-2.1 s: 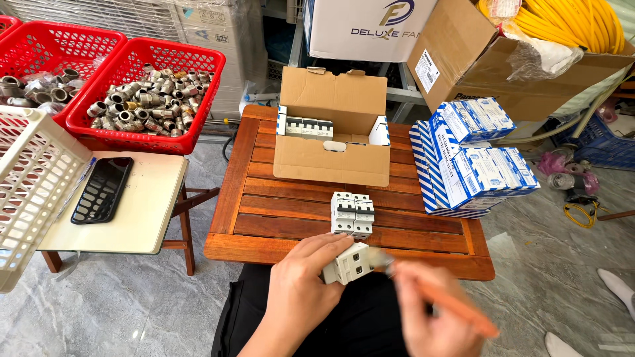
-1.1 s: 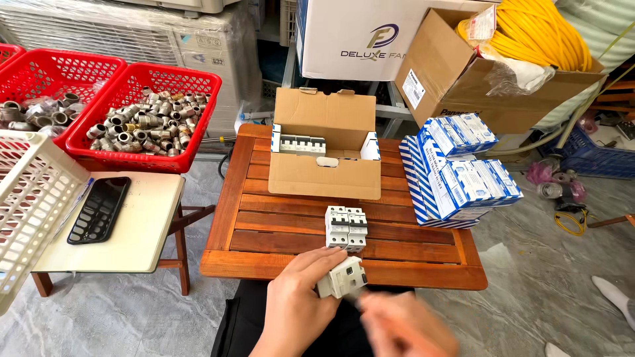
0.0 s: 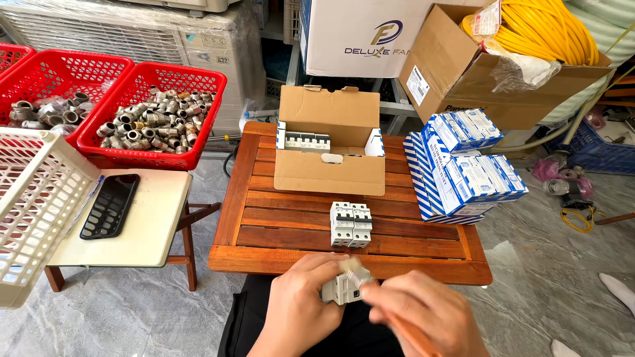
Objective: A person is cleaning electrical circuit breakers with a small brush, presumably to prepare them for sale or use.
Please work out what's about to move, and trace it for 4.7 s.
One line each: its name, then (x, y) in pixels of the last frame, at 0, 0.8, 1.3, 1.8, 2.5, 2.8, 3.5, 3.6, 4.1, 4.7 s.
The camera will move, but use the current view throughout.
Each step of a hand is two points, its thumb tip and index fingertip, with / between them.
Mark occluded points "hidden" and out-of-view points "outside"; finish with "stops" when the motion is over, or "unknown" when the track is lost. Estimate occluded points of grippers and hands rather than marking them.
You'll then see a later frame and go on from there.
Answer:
white circuit breaker: (346, 284) (341, 283) (351, 284) (364, 286) (357, 271) (347, 271) (351, 278) (348, 276) stops
orange-handled paintbrush: (394, 317) (416, 325) (418, 280) (421, 288) (396, 317) (438, 288) (379, 337) (401, 310) (400, 316) (430, 294)
left hand: (333, 292)/(356, 261) (340, 286)/(352, 260) (368, 307)/(356, 266) (375, 308)/(369, 266) (353, 288)/(359, 257) (356, 288)/(352, 254) (344, 288)/(353, 260) (348, 290)/(351, 259) (346, 289)/(346, 257) (350, 290)/(347, 256)
right hand: (377, 305)/(361, 296) (393, 323)/(383, 306) (400, 292)/(401, 296) (381, 300)/(417, 308) (376, 297)/(370, 284) (407, 285)/(400, 275) (358, 321)/(350, 308) (382, 306)/(372, 299) (380, 316)/(373, 306) (402, 285)/(397, 277)

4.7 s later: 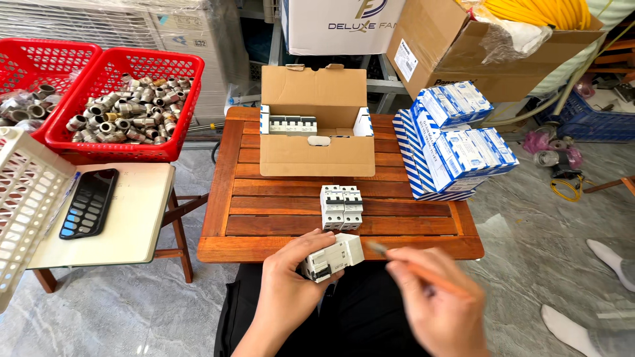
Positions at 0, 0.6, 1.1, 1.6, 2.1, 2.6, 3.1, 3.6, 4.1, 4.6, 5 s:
white circuit breaker: (334, 257) (340, 258) (340, 258) (341, 257) (341, 259) (343, 256) (342, 263) (348, 266) stops
orange-handled paintbrush: (420, 271) (370, 316) (385, 311) (399, 288) (418, 277) (426, 276) (411, 294) (421, 295) (391, 310) (375, 320) (407, 298)
left hand: (341, 272)/(336, 238) (341, 274)/(341, 243) (325, 275)/(341, 243) (342, 272)/(344, 239) (346, 276)/(344, 241) (349, 274)/(346, 236) (350, 280)/(345, 243) (357, 283)/(352, 247) (356, 281)/(354, 249) (351, 279)/(349, 248) (347, 277)/(352, 248)
right hand: (392, 264)/(386, 257) (350, 309)/(341, 294) (360, 312)/(351, 299) (373, 288)/(365, 277) (386, 279)/(380, 266) (402, 274)/(395, 264) (385, 299)/(378, 288) (390, 293)/(380, 278) (366, 316)/(359, 301) (359, 317)/(355, 303) (377, 277)/(371, 274)

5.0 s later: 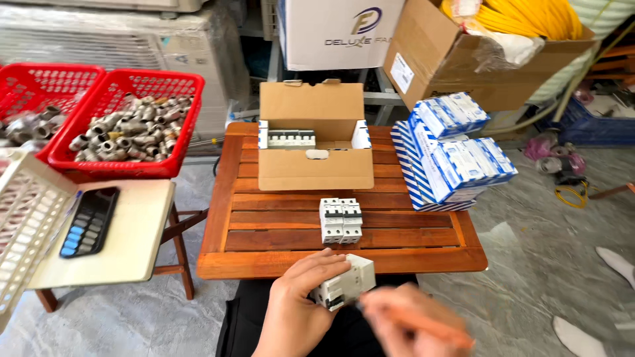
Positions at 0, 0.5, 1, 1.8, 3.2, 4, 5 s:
white circuit breaker: (346, 282) (346, 283) (336, 279) (333, 283) (334, 283) (339, 282) (331, 281)
orange-handled paintbrush: (407, 317) (385, 332) (431, 291) (403, 303) (413, 317) (401, 322) (402, 307)
left hand: (346, 296)/(350, 266) (348, 291)/(348, 264) (343, 291)/(336, 262) (336, 295)/(334, 264) (342, 300)/(336, 266) (341, 296)/(342, 267) (341, 295)/(333, 264)
right hand: (376, 296)/(369, 293) (367, 311)/(360, 307) (404, 285)/(397, 278) (376, 306)/(365, 300) (389, 312)/(381, 301) (370, 324)/(359, 308) (380, 302)/(371, 292)

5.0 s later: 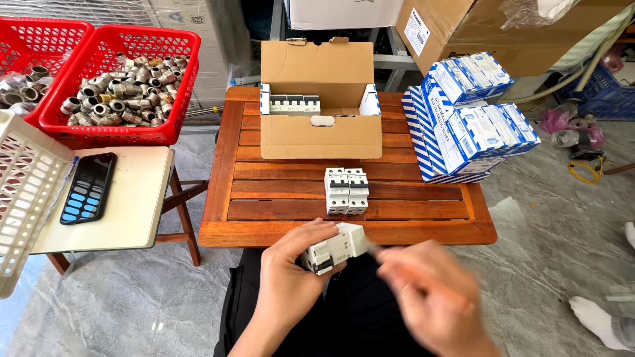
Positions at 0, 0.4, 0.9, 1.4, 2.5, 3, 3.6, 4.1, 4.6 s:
white circuit breaker: (335, 248) (332, 248) (340, 251) (330, 255) (349, 248) (346, 246) (345, 248) (344, 251) (342, 255)
orange-handled paintbrush: (410, 275) (429, 268) (390, 297) (437, 252) (422, 272) (384, 312) (407, 312) (384, 307) (423, 293)
left hand: (345, 262)/(338, 232) (342, 265)/(333, 232) (341, 267)/(342, 236) (339, 272)/(331, 241) (342, 257)/(351, 226) (334, 260)/(348, 226) (321, 265)/(349, 230) (328, 262)/(354, 235) (338, 259)/(351, 237)
right hand: (387, 269)/(377, 260) (395, 266)/(392, 258) (358, 281)/(352, 270) (417, 249)/(408, 254) (392, 260)/(385, 251) (366, 291)/(355, 280) (385, 317)/(365, 294) (369, 303)/(363, 300) (390, 295)/(379, 277)

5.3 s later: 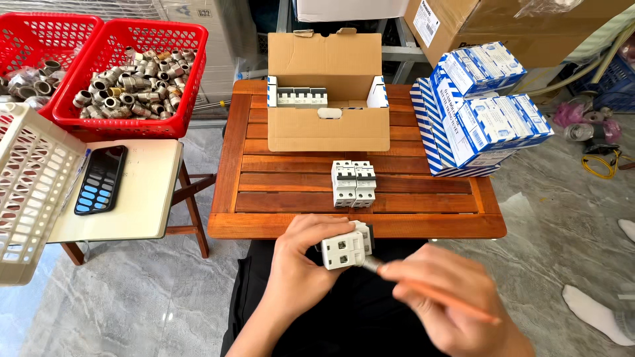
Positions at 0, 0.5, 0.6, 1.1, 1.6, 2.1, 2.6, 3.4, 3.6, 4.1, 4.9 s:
white circuit breaker: (346, 246) (352, 243) (350, 242) (340, 237) (350, 245) (344, 242) (329, 228) (362, 229) (359, 229) (366, 229) (354, 228)
orange-handled paintbrush: (422, 289) (390, 306) (415, 284) (438, 266) (399, 297) (424, 284) (472, 269) (421, 231) (421, 257) (393, 272) (415, 257)
left hand: (354, 253)/(355, 224) (346, 249)/(362, 225) (345, 245)/(359, 222) (346, 244)/(347, 217) (333, 255)/(362, 227) (348, 246)/(354, 223) (336, 233)/(315, 222) (359, 237)/(363, 213) (348, 229)/(354, 209) (339, 224)/(355, 206) (323, 222)/(340, 201)
right hand: (394, 289)/(382, 276) (367, 284)/(357, 270) (386, 273)/(376, 261) (409, 258)/(398, 251) (384, 283)/(375, 273) (395, 288)/(383, 271) (456, 269)/(439, 260) (422, 233)/(403, 225) (406, 250)/(398, 233) (381, 253)/(372, 241) (396, 241)/(391, 227)

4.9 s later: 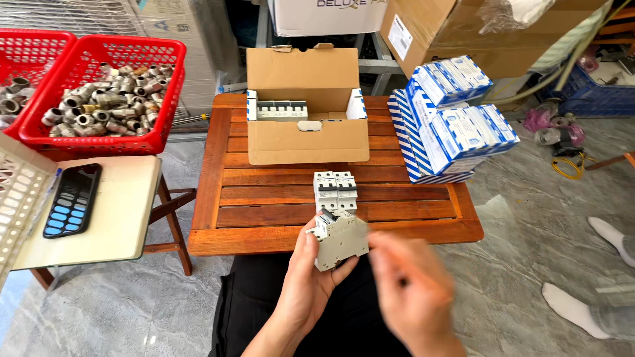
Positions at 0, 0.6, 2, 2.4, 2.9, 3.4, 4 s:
white circuit breaker: (340, 239) (344, 241) (342, 245) (346, 244) (345, 241) (337, 239) (327, 235)
orange-handled paintbrush: (400, 265) (363, 312) (431, 271) (421, 265) (376, 288) (388, 285) (423, 253)
left hand: (310, 234)/(326, 213) (315, 230)/(335, 217) (308, 234)/(333, 220) (316, 238)/(335, 219) (315, 238)/(336, 221) (303, 233)/(325, 213) (292, 226)/(315, 207)
right hand: (382, 251)/(376, 237) (349, 293)/(336, 284) (405, 275)/(394, 262) (394, 250)/(382, 244) (361, 271)/(352, 259) (361, 271)/(351, 264) (397, 248)/(388, 243)

